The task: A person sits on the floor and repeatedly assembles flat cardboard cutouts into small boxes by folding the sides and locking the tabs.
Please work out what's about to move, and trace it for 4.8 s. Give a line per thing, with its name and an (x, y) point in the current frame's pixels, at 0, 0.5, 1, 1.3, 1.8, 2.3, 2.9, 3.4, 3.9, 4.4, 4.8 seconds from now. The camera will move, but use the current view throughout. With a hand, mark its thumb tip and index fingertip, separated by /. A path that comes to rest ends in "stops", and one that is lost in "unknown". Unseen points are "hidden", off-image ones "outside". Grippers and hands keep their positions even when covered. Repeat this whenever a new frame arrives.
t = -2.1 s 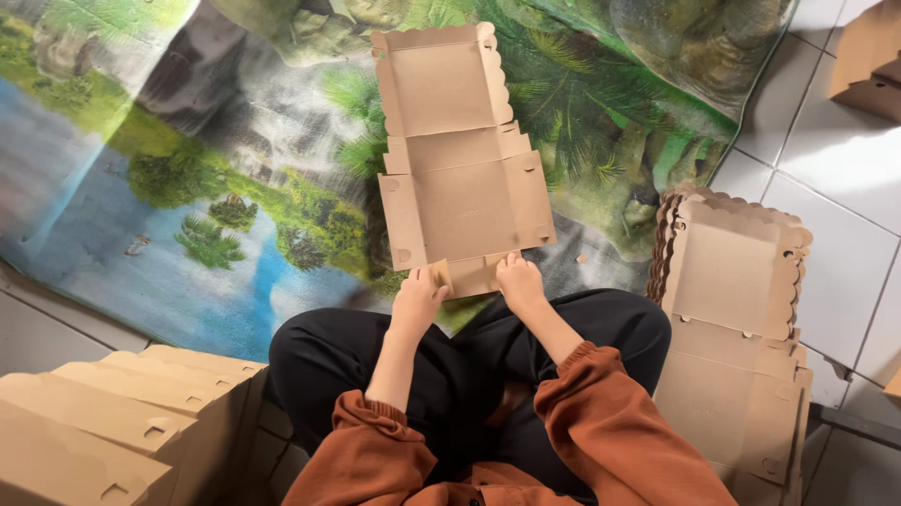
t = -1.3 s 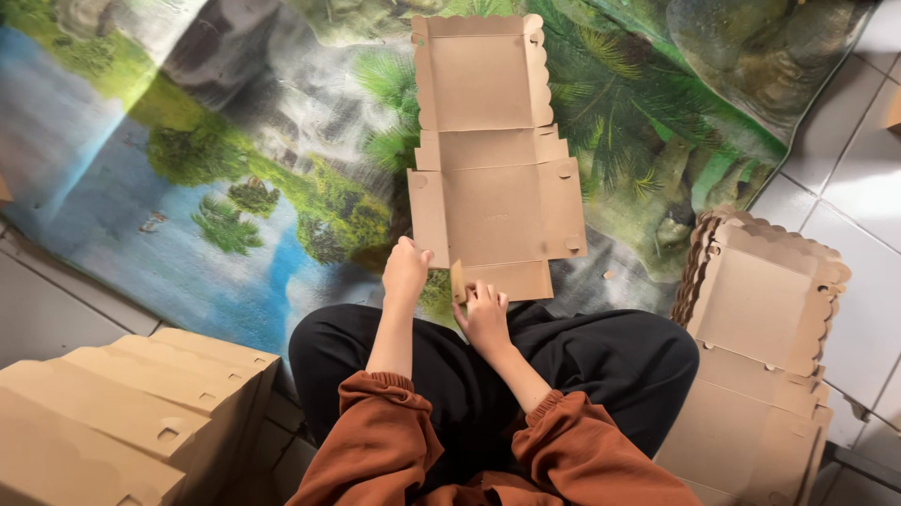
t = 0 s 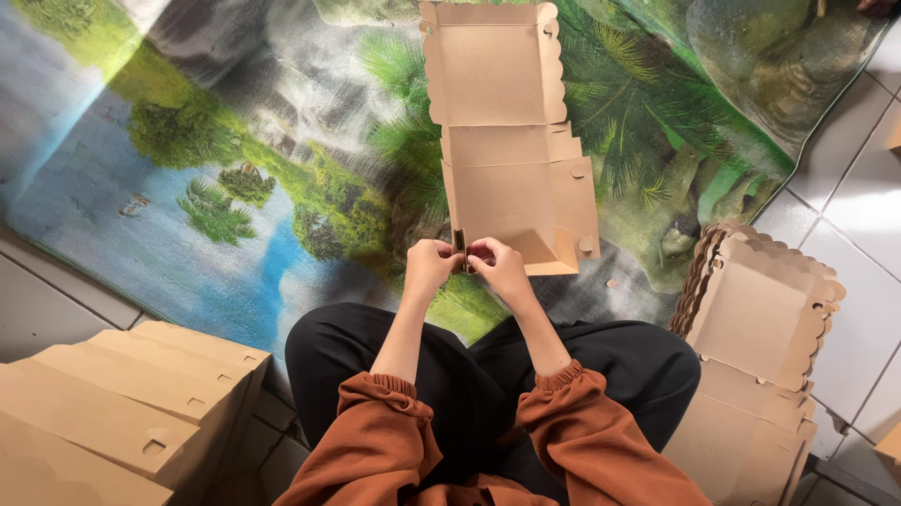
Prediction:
brown cardboard box with scalloped lid: (501, 143) (506, 142) (494, 155) (490, 154) (490, 155) (490, 153) (488, 153) (489, 153) (500, 179) stops
left hand: (467, 260)/(461, 257) (475, 260)/(457, 253) (453, 246)/(435, 231) (542, 293)/(523, 283) (531, 280)/(524, 277) (526, 274)/(525, 270) (523, 273)/(522, 268) (522, 274)/(525, 272) (496, 252)/(497, 243) (462, 228)/(444, 233) (440, 225)/(440, 226)
right hand: (467, 261)/(468, 246) (466, 260)/(464, 250) (576, 265)/(586, 261) (544, 262)/(557, 259) (528, 270)/(539, 259) (528, 271)/(542, 256) (538, 264)/(544, 266) (520, 269)/(540, 281) (565, 280)/(575, 291) (473, 197)/(481, 198) (466, 180)/(465, 170)

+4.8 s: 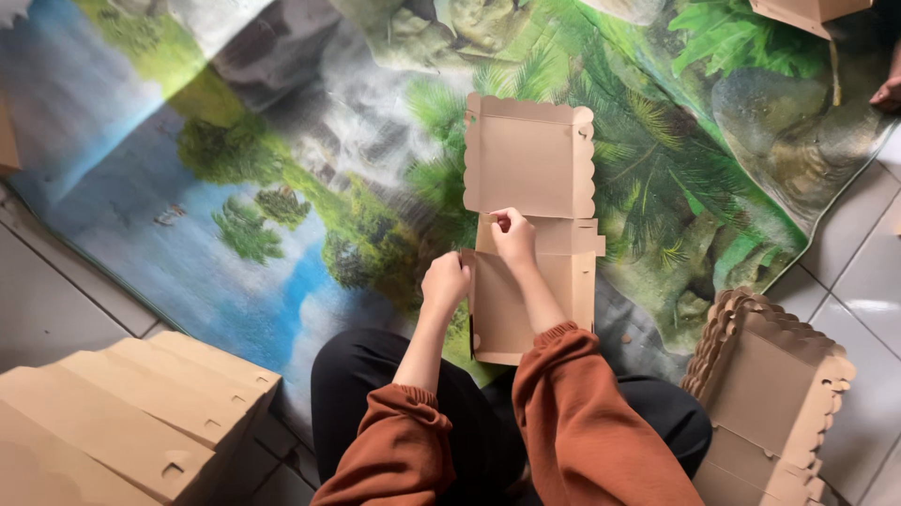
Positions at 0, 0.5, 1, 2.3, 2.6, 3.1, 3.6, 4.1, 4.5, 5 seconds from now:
brown cardboard box with scalloped lid: (531, 228) (544, 230) (544, 231) (550, 240) (548, 237) (540, 233) (539, 233) (522, 240) (521, 235) (511, 244)
left hand: (467, 268)/(465, 269) (475, 263)/(471, 262) (475, 264)/(476, 263) (483, 263)/(477, 272) (483, 266)/(480, 272) (495, 264)/(477, 263) (487, 265)/(480, 259) (503, 275)/(492, 272) (589, 323)/(582, 284) (554, 339)/(577, 308)
right hand: (494, 226)/(493, 216) (493, 260)/(495, 254) (492, 266)/(493, 259) (497, 256)/(493, 258) (486, 256)/(487, 251) (484, 257)/(486, 253) (615, 302)/(608, 297) (585, 287)/(588, 283) (576, 285)/(580, 280) (586, 281)/(584, 275)

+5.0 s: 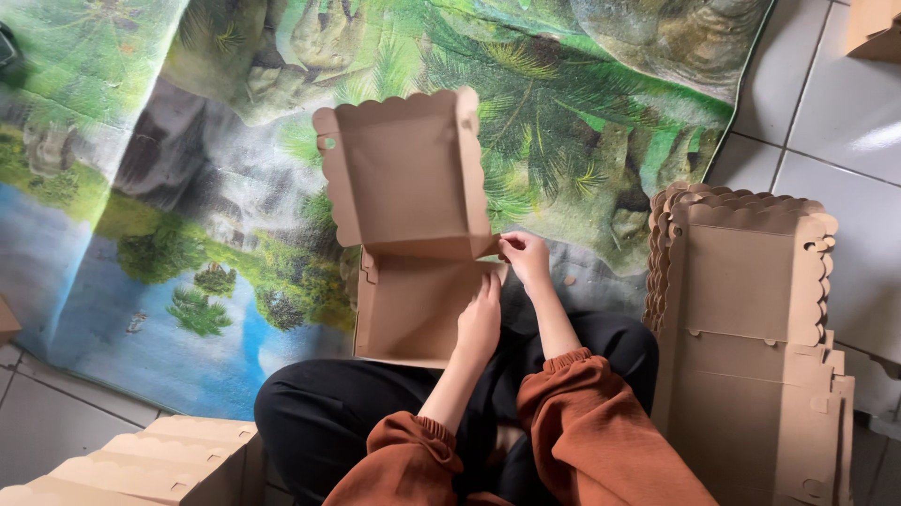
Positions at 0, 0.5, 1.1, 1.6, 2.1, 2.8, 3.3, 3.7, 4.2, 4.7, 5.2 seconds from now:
brown cardboard box with scalloped lid: (415, 236) (400, 256) (401, 228) (400, 235) (412, 239) (431, 258) (393, 261) (384, 313) (430, 316) (463, 324) (457, 318)
left hand: (484, 309)/(493, 273) (485, 297)/(483, 262) (463, 246)/(458, 242) (465, 262)/(461, 265) (474, 272)/(481, 264) (475, 262)/(473, 252) (295, 270)/(295, 264) (323, 323)/(304, 300) (384, 370)/(385, 361) (423, 374)/(419, 377) (415, 367)/(414, 367)
right hand: (500, 243)/(498, 238) (478, 255)/(487, 255) (475, 261)/(488, 247) (468, 251)/(482, 243) (476, 254)/(487, 248) (471, 251)/(489, 239) (335, 169)/(328, 117) (354, 300)/(345, 307) (410, 362)/(393, 376) (452, 410)/(481, 380) (451, 357)/(462, 367)

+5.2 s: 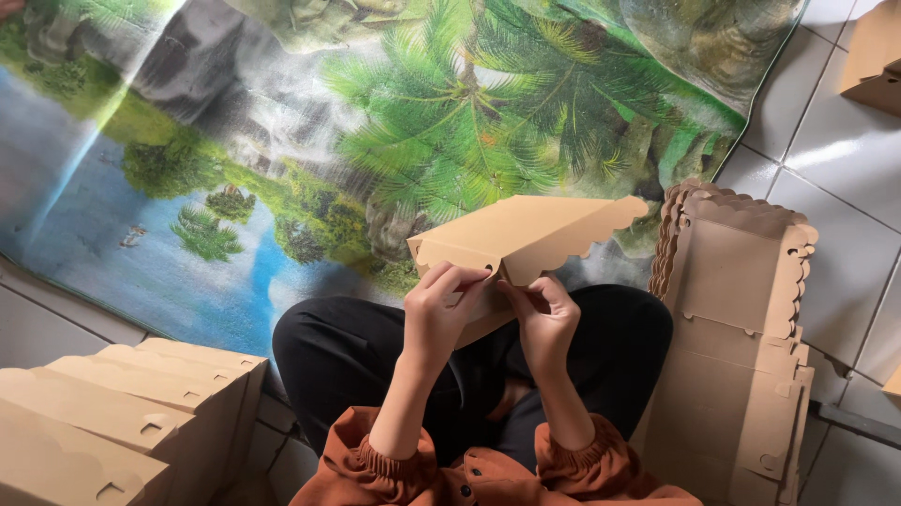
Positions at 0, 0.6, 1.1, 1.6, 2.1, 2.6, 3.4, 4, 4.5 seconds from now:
brown cardboard box with scalloped lid: (507, 253) (504, 250) (501, 249) (491, 243) (487, 236) (453, 245) (441, 243) stops
left hand: (484, 278)/(488, 275) (483, 276)/(488, 271) (480, 268)/(479, 264) (462, 271)/(469, 270) (475, 244)/(482, 237) (338, 220)/(367, 216) (496, 260)/(484, 266) (508, 240)/(499, 252) (514, 246)/(507, 255)
right hand: (504, 283)/(514, 294) (492, 280)/(503, 287) (494, 272)/(497, 273) (483, 259)/(492, 265) (483, 260)/(490, 263) (535, 226)/(562, 179) (525, 220)/(522, 212) (520, 228)/(522, 224) (525, 228)/(530, 230)

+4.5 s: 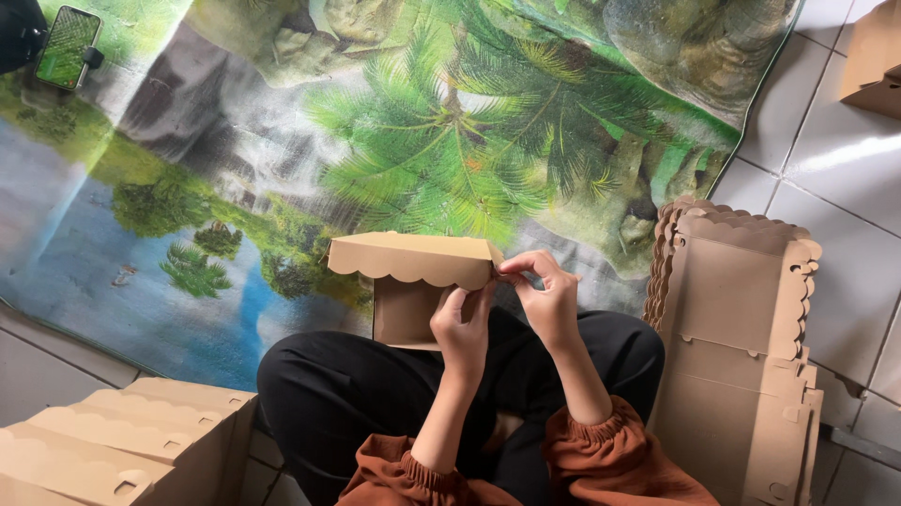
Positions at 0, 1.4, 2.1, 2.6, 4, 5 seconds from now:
brown cardboard box with scalloped lid: (420, 281) (425, 270) (441, 290) (443, 266) (447, 230) (435, 231)
left hand: (491, 284)/(484, 294) (489, 297)/(482, 315) (392, 319)/(368, 317) (409, 307)/(378, 281) (396, 271)/(387, 261) (390, 299)/(367, 256)
right hand: (500, 268)/(504, 270) (485, 293)/(508, 263) (514, 303)/(504, 285) (494, 320)/(502, 282) (482, 306)/(500, 249) (482, 270)/(518, 240)

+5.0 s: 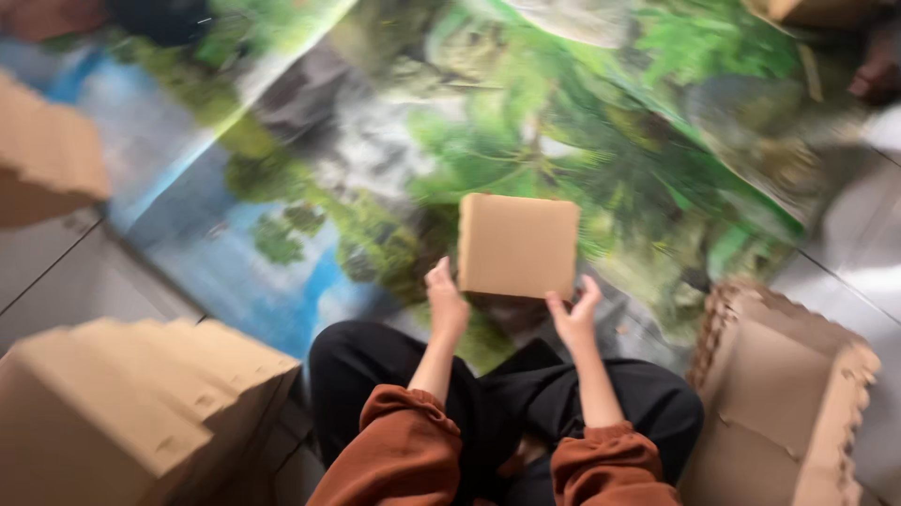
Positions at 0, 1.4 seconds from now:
brown cardboard box with scalloped lid: (518, 246) outside
left hand: (452, 300)/(444, 256) (481, 341)/(474, 341)
right hand: (549, 294)/(588, 276) (338, 366)/(331, 330)

